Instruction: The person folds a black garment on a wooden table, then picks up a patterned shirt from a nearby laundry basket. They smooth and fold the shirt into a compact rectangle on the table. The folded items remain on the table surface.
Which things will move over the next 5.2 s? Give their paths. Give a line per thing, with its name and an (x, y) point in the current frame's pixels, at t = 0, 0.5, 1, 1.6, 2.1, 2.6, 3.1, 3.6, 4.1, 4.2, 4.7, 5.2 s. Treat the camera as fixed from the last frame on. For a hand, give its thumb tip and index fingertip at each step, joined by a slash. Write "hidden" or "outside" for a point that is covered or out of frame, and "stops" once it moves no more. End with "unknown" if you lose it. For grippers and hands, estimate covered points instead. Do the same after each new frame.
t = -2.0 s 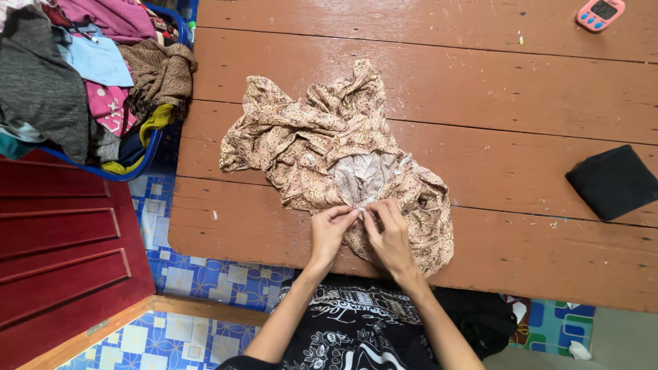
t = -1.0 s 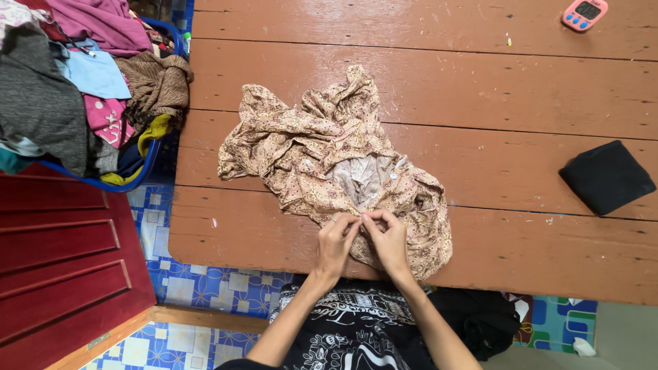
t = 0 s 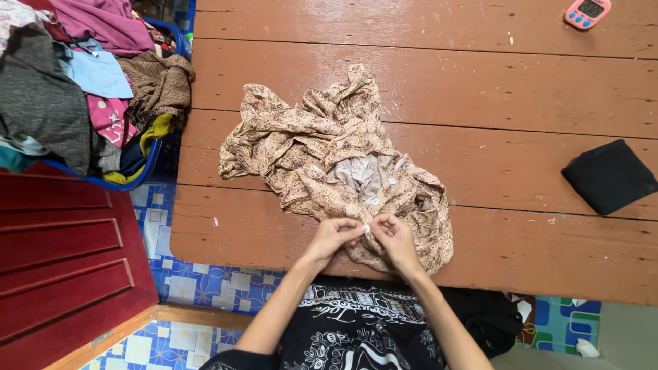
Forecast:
left hand: (362, 232)/(362, 230) (359, 214)/(350, 214) (358, 214)/(353, 209) (355, 216)/(355, 210) (355, 213)/(358, 211) (362, 220)/(361, 218) (363, 222)/(363, 219) (353, 243)/(351, 241) (352, 214)/(355, 214) (354, 213)/(356, 210) (340, 230)/(335, 215) (326, 208)/(328, 202)
right hand: (371, 227)/(370, 226) (372, 213)/(377, 209) (373, 213)/(375, 213) (365, 213)/(364, 208) (367, 212)/(364, 206) (366, 214)/(367, 207) (369, 216)/(370, 211) (371, 216)/(368, 214) (369, 214)/(373, 216) (370, 215)/(374, 218) (359, 221)/(364, 217) (380, 216)/(379, 205)

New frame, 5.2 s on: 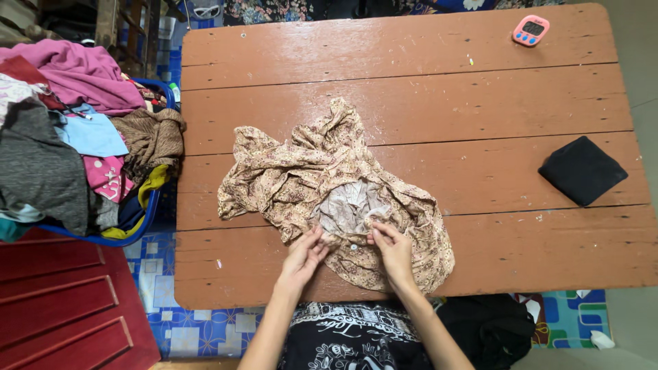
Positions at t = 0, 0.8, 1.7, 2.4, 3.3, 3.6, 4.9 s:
left hand: (320, 231)/(322, 225) (353, 223)/(353, 217) (362, 225)/(361, 216) (363, 232)/(361, 219) (338, 235)/(339, 227) (351, 238)/(349, 234) (328, 233)/(329, 235)
right hand: (372, 231)/(370, 222) (363, 227)/(363, 221) (372, 226)/(369, 218) (374, 224)/(378, 220) (359, 234)/(359, 232) (370, 218)/(369, 216) (342, 232)/(345, 228)

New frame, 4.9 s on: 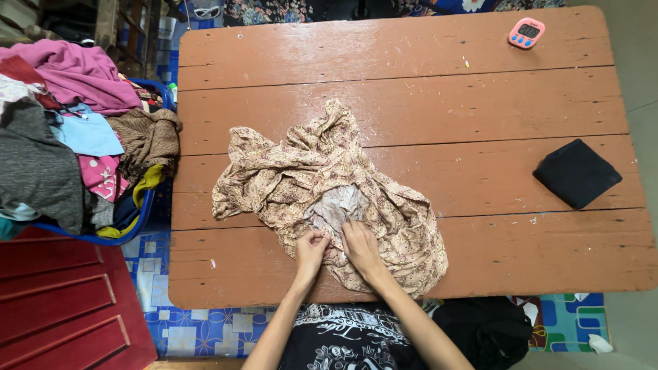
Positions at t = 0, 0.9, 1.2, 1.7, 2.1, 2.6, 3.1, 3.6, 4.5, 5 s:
beige floral patterned garment: (330, 191) (331, 193) (332, 195) (330, 196) (330, 198) (326, 200) (327, 199) (340, 210) (297, 205) (313, 216)
left hand: (328, 234)/(329, 236) (348, 222)/(347, 215) (352, 225)/(354, 221) (354, 230)/(352, 227) (354, 227)/(354, 224) (302, 227)/(299, 213) (304, 220)/(305, 213) (265, 229)/(263, 205) (155, 226)/(151, 215) (289, 226)/(276, 192)
right hand: (342, 233)/(344, 229) (356, 221)/(357, 220) (361, 222)/(359, 217) (359, 224)/(358, 220) (361, 223)/(359, 219) (359, 195)/(348, 168) (365, 166)/(359, 161) (399, 176)/(396, 163) (379, 175)/(377, 165) (363, 189)/(359, 183)

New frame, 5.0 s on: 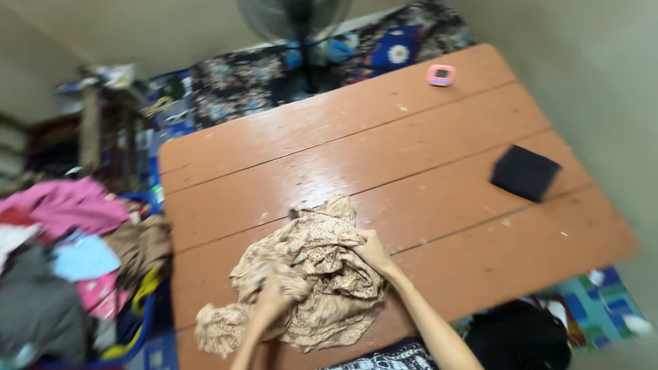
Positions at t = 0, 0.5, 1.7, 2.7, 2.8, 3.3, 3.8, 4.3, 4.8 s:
beige floral patterned garment: (308, 280) (451, 214) (430, 219) (354, 236) (353, 235) (290, 229) (332, 215) (331, 226) (345, 228)
left hand: (287, 294)/(270, 263) (405, 174)/(405, 153) (272, 188)/(278, 183) (250, 269)/(242, 269) (243, 268)/(238, 264) (152, 320)/(149, 312) (273, 271)/(273, 262) (353, 241)/(356, 235) (323, 255)/(321, 237)
right hand: (349, 243)/(345, 238) (516, 219)/(523, 200) (331, 307)/(314, 278) (240, 214)/(235, 187) (237, 219)/(238, 194) (183, 186)/(173, 172) (359, 211)/(346, 191) (402, 237)/(387, 222) (495, 228)/(474, 206)

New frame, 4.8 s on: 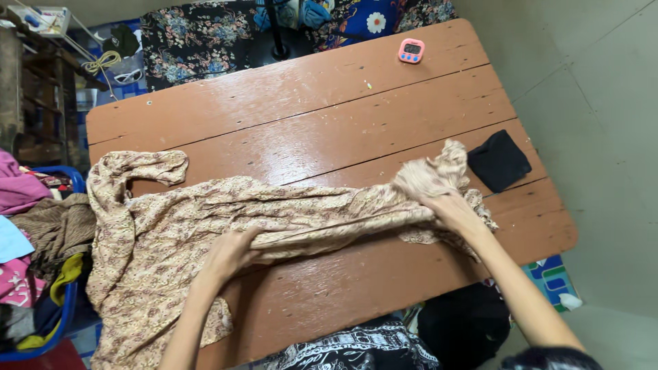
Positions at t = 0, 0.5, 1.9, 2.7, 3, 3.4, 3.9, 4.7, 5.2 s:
beige floral patterned garment: (283, 221) (286, 216) (327, 218) (341, 219) (354, 213) (348, 211) (349, 197) (333, 210) (333, 205)
folded black garment: (499, 160) (499, 160) (499, 160) (500, 162) (512, 132) (497, 77) stops
left hand: (258, 251)/(257, 232) (268, 233)/(261, 214) (312, 289)/(317, 284) (365, 182)/(359, 167) (360, 181)/(362, 168) (377, 184)/(374, 175) (364, 130)/(354, 139) (363, 190)/(361, 174) (289, 152)/(288, 156)
right hand: (434, 219)/(415, 197) (451, 236)/(450, 198) (523, 238)/(501, 220) (507, 163)/(529, 166) (516, 138)/(537, 137) (467, 107)/(482, 93) (456, 125)/(458, 116) (418, 151)/(405, 132) (453, 122)/(452, 117)

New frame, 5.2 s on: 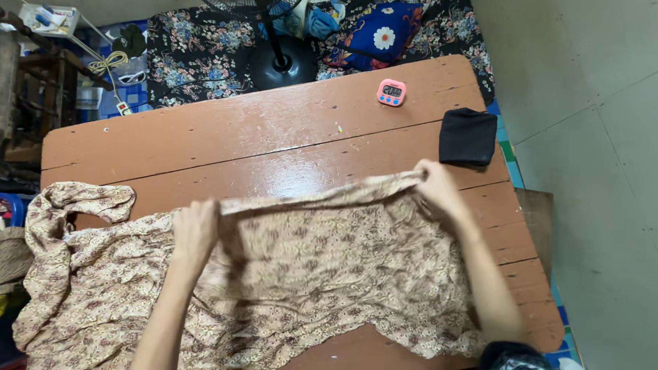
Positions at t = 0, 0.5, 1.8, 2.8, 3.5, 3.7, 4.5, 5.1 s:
beige floral patterned garment: (252, 277) (266, 243) (260, 259) (284, 262) (304, 240) (307, 234) (307, 223) (287, 225)
left hand: (213, 211)/(213, 214) (254, 173)/(238, 145) (262, 365)/(259, 350) (278, 262)/(265, 242) (278, 182)/(272, 159) (270, 154)/(264, 149) (305, 342)/(314, 300) (273, 325)/(278, 301)
right hand: (411, 183)/(410, 178) (426, 132)/(426, 117) outside/(438, 357) (501, 335)/(524, 336) (444, 212)/(454, 207) (453, 181)/(451, 172) (370, 317)/(385, 284) (483, 365)/(481, 340)

